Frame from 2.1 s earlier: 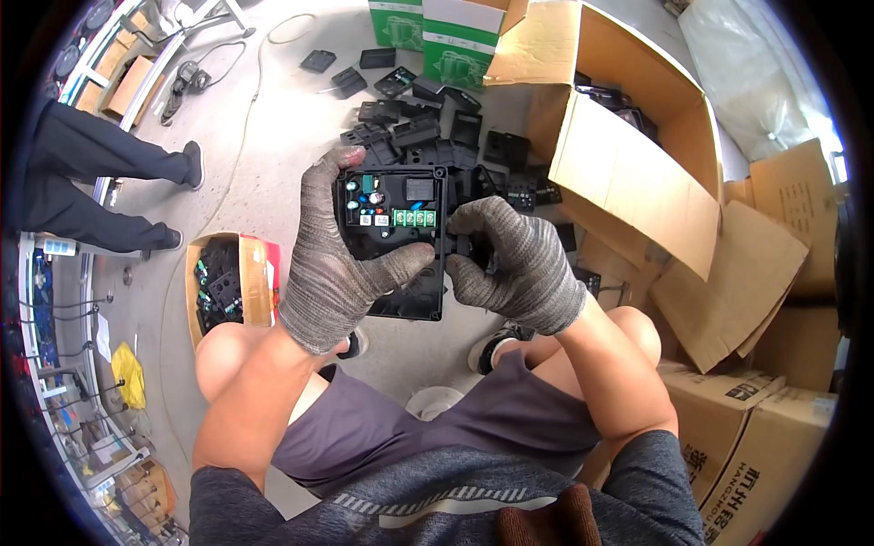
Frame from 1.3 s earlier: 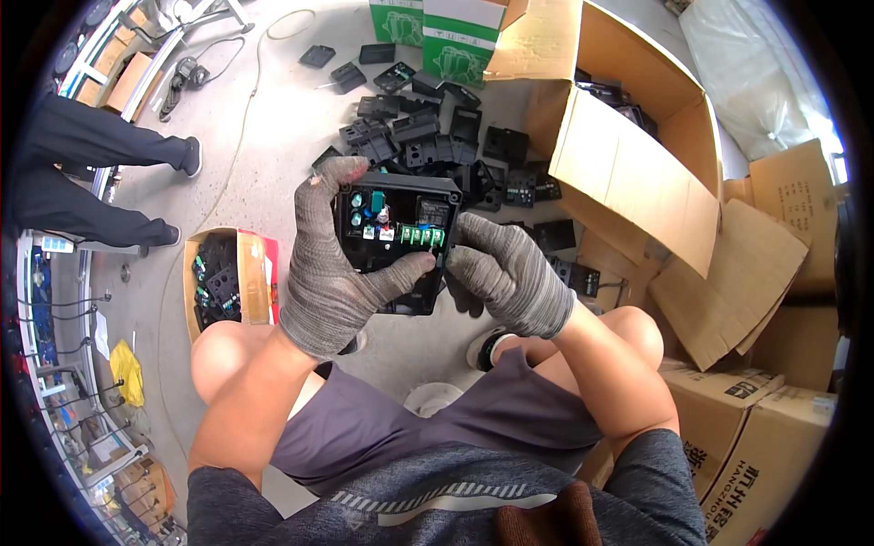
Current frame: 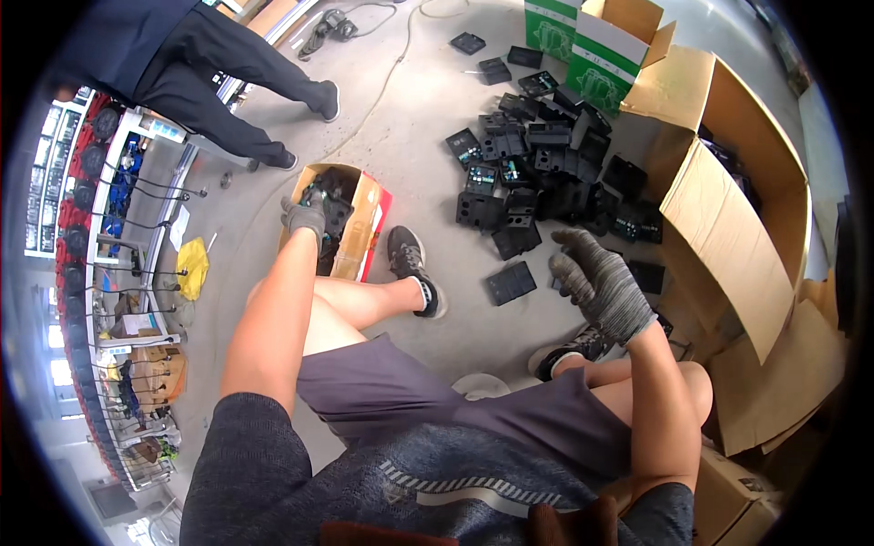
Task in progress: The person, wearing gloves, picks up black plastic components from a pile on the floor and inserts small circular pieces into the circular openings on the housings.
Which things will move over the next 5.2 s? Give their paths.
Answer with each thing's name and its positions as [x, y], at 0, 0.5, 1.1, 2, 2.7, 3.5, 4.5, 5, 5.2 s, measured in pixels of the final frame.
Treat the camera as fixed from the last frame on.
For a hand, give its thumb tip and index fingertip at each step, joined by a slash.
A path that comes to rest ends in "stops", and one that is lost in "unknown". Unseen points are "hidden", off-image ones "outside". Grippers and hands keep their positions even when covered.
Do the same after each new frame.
gray knit work glove: [305, 216] [461, 265] [507, 267] [530, 291] [574, 271] [625, 233] [620, 233] [611, 233] [609, 227]
left hand: [312, 193]/[292, 190] [512, 303]/[502, 286] [568, 234]/[590, 227] [561, 256]/[610, 245] [549, 321]/[606, 285] outside [646, 510]/[668, 508] [557, 261]/[563, 251] [564, 237]/[564, 217]
right hand: [554, 258]/[559, 233] [540, 274]/[540, 246] [583, 240]/[584, 250] [626, 230]/[606, 240] [657, 193]/[637, 213] [668, 189]/[645, 210] [654, 189]/[640, 216] [671, 199]/[639, 209] [672, 189]/[641, 193]

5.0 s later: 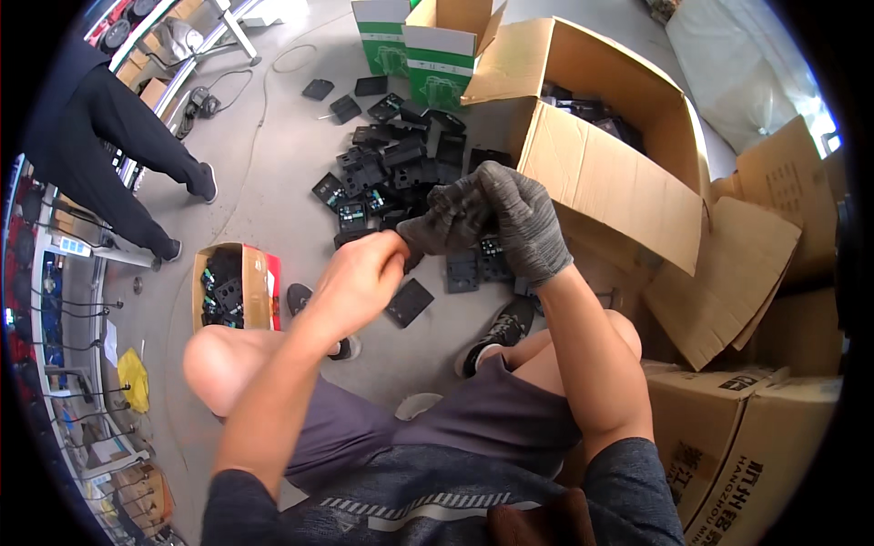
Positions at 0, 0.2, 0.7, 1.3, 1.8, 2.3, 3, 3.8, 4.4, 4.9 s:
gray knit work glove: [445, 221] [441, 217] [432, 217] [452, 214] [437, 234] [453, 233] [445, 237] [432, 232] [451, 212] [477, 200]
left hand: [407, 267]/[411, 255] [405, 243]/[399, 224] outside unknown
right hand: [488, 164]/[464, 187] [489, 155]/[460, 172] [462, 155]/[439, 183] [493, 151]/[468, 173] [481, 171]/[458, 191] [485, 178]/[468, 199] [472, 181]/[459, 205] [461, 175]/[444, 200] [470, 157]/[462, 174] [538, 131]/[505, 146]

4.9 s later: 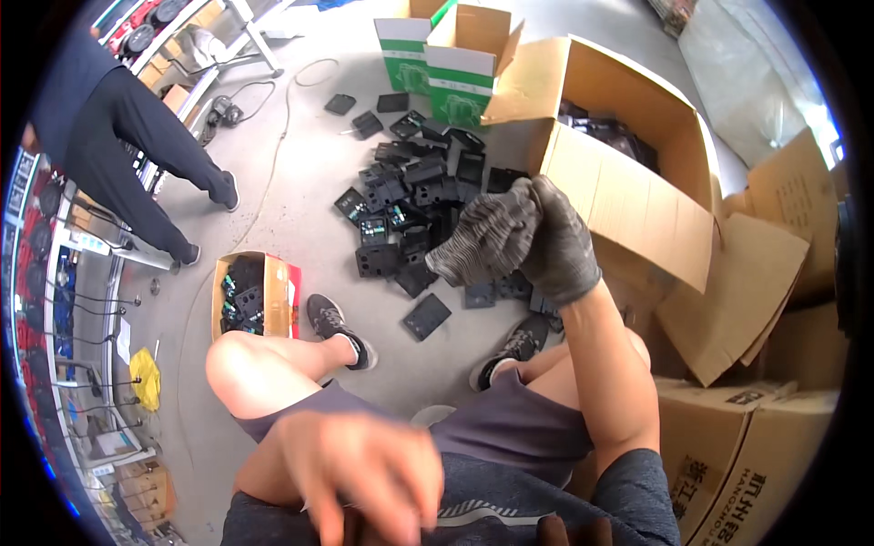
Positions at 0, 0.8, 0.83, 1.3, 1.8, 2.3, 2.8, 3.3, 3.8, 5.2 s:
gray knit work glove: [486, 236] [419, 276] [415, 276] [379, 266] [392, 279] [390, 265] [382, 274] [396, 295] [391, 285] [463, 303]
left hand: [362, 514]/[394, 504] [405, 262]/[405, 250] [402, 267]/[404, 256] [365, 264]/[379, 255] [404, 299]/[415, 274] [387, 224]/[413, 230] [349, 235]/[377, 228] [426, 281]/[427, 277] [382, 243]/[408, 251] [488, 302]/[491, 291]
right hand: [544, 171]/[512, 186] [422, 282]/[442, 279] [421, 283]/[440, 281] [408, 336]/[399, 320] [397, 310]/[407, 307] [393, 304]/[400, 288] [387, 344]/[393, 328] [405, 331]/[412, 304] [388, 334]/[390, 314] [573, 360]/[577, 352]

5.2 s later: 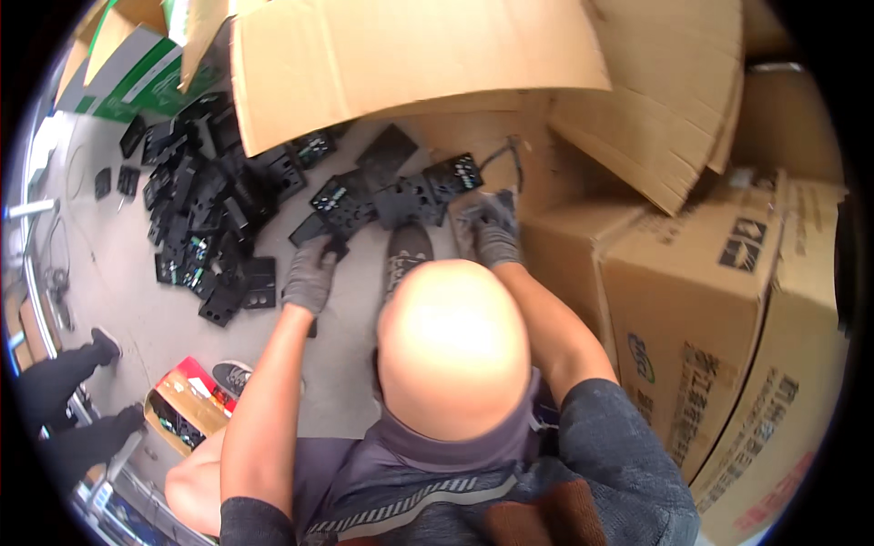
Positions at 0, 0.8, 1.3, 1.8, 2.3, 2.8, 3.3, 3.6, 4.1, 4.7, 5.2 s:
gray knit work glove: [310, 273] [216, 268] [145, 442] [156, 437] [162, 435] [156, 445] stops
black plastic housing with round opening: [315, 236] [229, 241] [157, 521] [141, 480] [141, 483] [142, 487] stops
small black threaded fitting: hidden [438, 174] [128, 397] [145, 394] [151, 392] [150, 395] [143, 406] [145, 403] [140, 408] [149, 398] [146, 397]
left hand: [333, 250]/[328, 233] [241, 232]/[241, 192] [138, 411]/[134, 376] [168, 406]/[140, 379] [173, 398]/[141, 374] [170, 408]/[138, 389] [165, 407]/[131, 379] [167, 405]/[132, 376] [159, 408]/[129, 381] stops
right hand: [482, 220]/[482, 207] [440, 187]/[430, 152] [144, 414]/[105, 392] [133, 399]/[154, 390] [128, 393]/[159, 392] [130, 385]/[162, 388] [107, 394]/[140, 395] [102, 376]/[139, 395] [115, 408]/[161, 419] [131, 390]/[165, 387] [129, 391]/[133, 377]

